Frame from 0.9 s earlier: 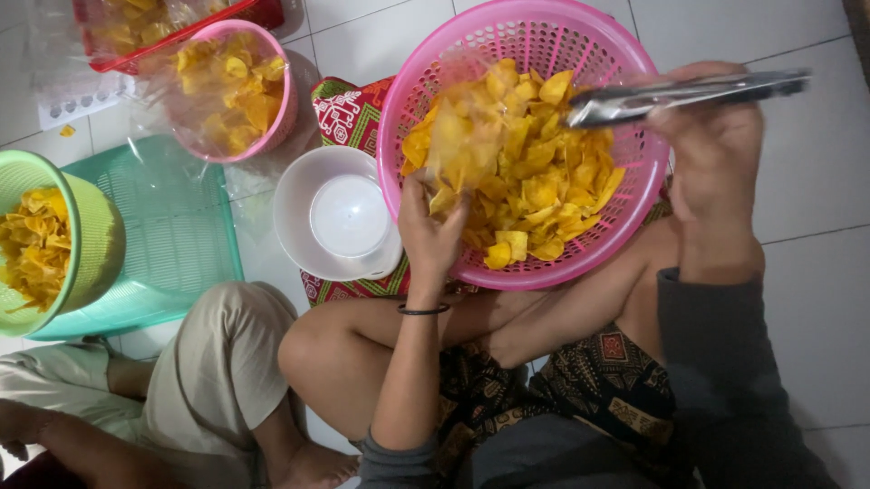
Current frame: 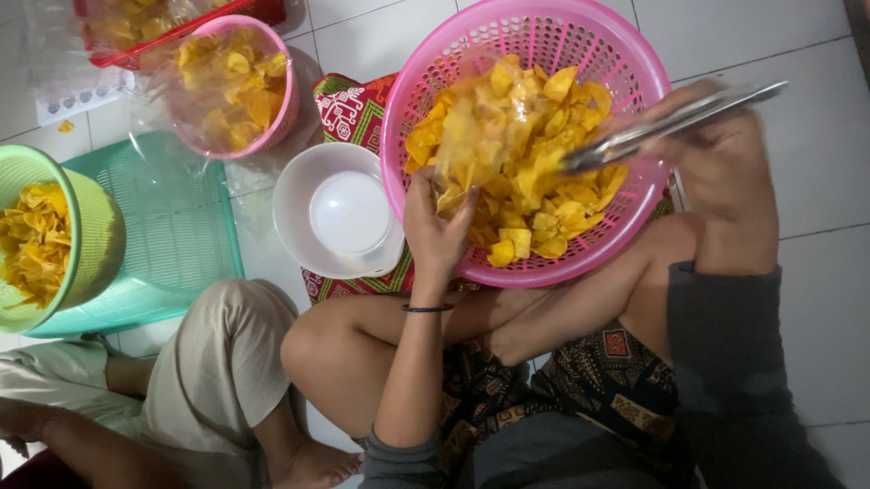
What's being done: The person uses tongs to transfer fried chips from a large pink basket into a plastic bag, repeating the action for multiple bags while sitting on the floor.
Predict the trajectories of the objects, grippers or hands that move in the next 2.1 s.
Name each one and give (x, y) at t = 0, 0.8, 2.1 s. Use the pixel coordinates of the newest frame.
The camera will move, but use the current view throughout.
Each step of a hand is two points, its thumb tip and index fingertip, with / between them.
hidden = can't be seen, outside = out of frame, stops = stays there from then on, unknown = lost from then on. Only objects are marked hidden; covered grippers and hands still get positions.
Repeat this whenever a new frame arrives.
metal tongs with black tips: (673, 124) (718, 92) (650, 141)
clear plastic bag of chips: (478, 136) (511, 140) (341, 211)
left hand: (471, 187)/(447, 180) (474, 199)/(452, 179) (319, 326)/(300, 321)
right hand: (639, 144)/(645, 119) (705, 108)/(731, 67) (608, 151)/(633, 141)

